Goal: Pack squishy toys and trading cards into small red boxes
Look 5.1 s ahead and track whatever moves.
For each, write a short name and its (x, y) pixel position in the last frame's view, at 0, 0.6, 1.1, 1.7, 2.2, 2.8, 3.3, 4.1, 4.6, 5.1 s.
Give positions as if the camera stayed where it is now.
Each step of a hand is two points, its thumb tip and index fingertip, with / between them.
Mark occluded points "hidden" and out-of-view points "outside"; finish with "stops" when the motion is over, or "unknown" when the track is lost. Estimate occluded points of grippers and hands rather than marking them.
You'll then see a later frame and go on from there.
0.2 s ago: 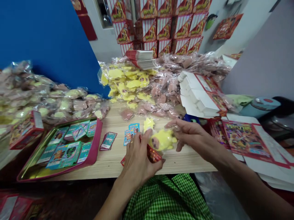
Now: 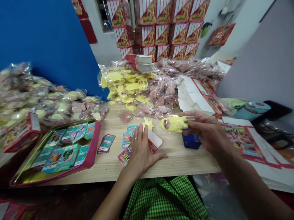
small red printed box: (140, 149) (130, 156) (141, 148) (151, 151) (164, 148) (163, 155) stops
bagged yellow squishy toy: (175, 124) (160, 142) (168, 129) (160, 140) hidden hidden hidden hidden hidden hidden
blue trading card: (127, 139) (127, 139) (127, 139) (127, 139) (127, 139) (127, 139) (128, 136) (154, 121) (176, 122) (181, 126)
teal trading card: (107, 143) (107, 143) (107, 143) (107, 143) (107, 143) (107, 143) (107, 138) (110, 132) (118, 130) (175, 131)
left hand: (166, 153)/(149, 125) (146, 135)/(149, 133) (148, 156)/(136, 133) (162, 156)/(140, 133) (178, 156)/(148, 131) (98, 143)/(101, 143) (106, 144)/(109, 141) (112, 133)/(114, 135) (122, 127)/(117, 132) (163, 134)/(159, 128)
right hand: (182, 121)/(180, 117) (170, 137)/(169, 135) (180, 124)/(181, 122) (170, 131)/(166, 135) (174, 143)/(168, 139) (137, 147)/(131, 140) (134, 140)/(129, 137) (159, 124)/(158, 128) (182, 121)/(181, 127) (186, 123)/(180, 125)

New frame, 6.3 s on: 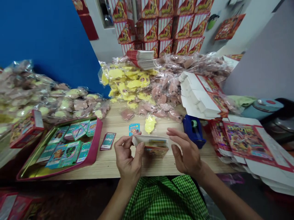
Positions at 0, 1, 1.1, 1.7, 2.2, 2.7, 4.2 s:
small red printed box: (153, 149) (154, 141) (154, 141) (151, 142) (163, 147) (163, 146) (165, 149)
left hand: (141, 144)/(131, 138) (144, 141)/(145, 135) (147, 145)/(146, 139) (147, 149)/(152, 140) (156, 152)/(164, 144) (160, 154)/(169, 147) (162, 152)/(162, 150)
right hand: (174, 148)/(169, 141) (168, 138)/(161, 133) (168, 142)/(161, 137) (168, 144)/(166, 148) (204, 138)/(201, 136) (200, 137)/(199, 137) (171, 151)/(167, 128)

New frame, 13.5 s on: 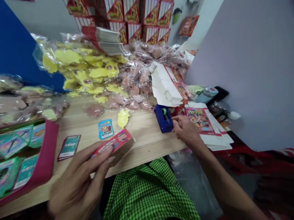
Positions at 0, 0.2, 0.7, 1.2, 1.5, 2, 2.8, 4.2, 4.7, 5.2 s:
small red printed box: (115, 149) (122, 145) (121, 144) (121, 143) (119, 148) (119, 142) (109, 165) (108, 162) (90, 172) (100, 161)
bagged yellow squishy toy: (123, 117) (123, 117) (123, 117) (123, 117) (123, 117) (123, 117) (123, 117) (118, 127) hidden hidden
bagged pink squishy toy: hidden hidden hidden hidden hidden (143, 108) (150, 103) (145, 113) stops
left hand: (106, 162)/(107, 152) (118, 155)/(123, 146) (116, 152)/(121, 146) (116, 153)/(120, 149) (116, 153)/(115, 147) (122, 145)/(120, 145) (101, 171)/(96, 163) (120, 174)/(113, 145) (135, 153)/(108, 129) (115, 164)/(111, 139)
right hand: (170, 122)/(168, 122) (166, 122)/(168, 125) (170, 133)/(172, 137) (129, 153)/(122, 130) (118, 149)/(122, 123) (121, 149)/(129, 123) (148, 117)/(147, 106) (125, 119)/(126, 117) unknown

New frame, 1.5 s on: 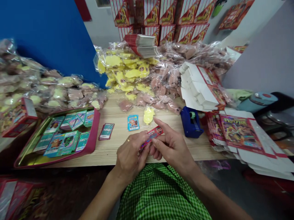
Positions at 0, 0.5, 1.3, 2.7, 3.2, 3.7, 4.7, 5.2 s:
small red printed box: (151, 139) (151, 134) (136, 152) (136, 150) (122, 154) (130, 147) (143, 150) (145, 138)
bagged yellow squishy toy: (148, 115) (148, 115) (148, 115) (146, 122) hidden hidden (157, 137) hidden
bagged pink squishy toy: hidden (175, 107) (178, 104) (172, 113) stops
left hand: (148, 143)/(150, 137) (154, 137)/(152, 137) (131, 155)/(127, 148) (145, 163)/(140, 137) (161, 148)/(139, 122) (146, 152)/(141, 131) (151, 153)/(140, 128) (156, 142)/(124, 122)
right hand: (151, 139)/(153, 119) (153, 141)/(158, 120) (174, 118)/(174, 107) (153, 115)/(154, 114) unknown

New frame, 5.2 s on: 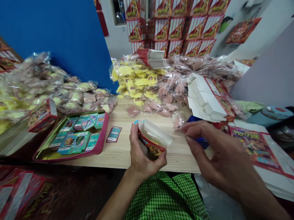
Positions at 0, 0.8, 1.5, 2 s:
small red printed box: (152, 144) (168, 151) stops
teal trading card: (114, 134) (119, 130) (119, 131) (120, 134)
left hand: (163, 149)/(134, 126) (119, 133)/(118, 131) (115, 135)/(118, 134) (116, 133)/(118, 136)
right hand: (184, 143)/(178, 141) (141, 135)/(138, 127) (141, 134)/(138, 134) (140, 129)/(140, 128)

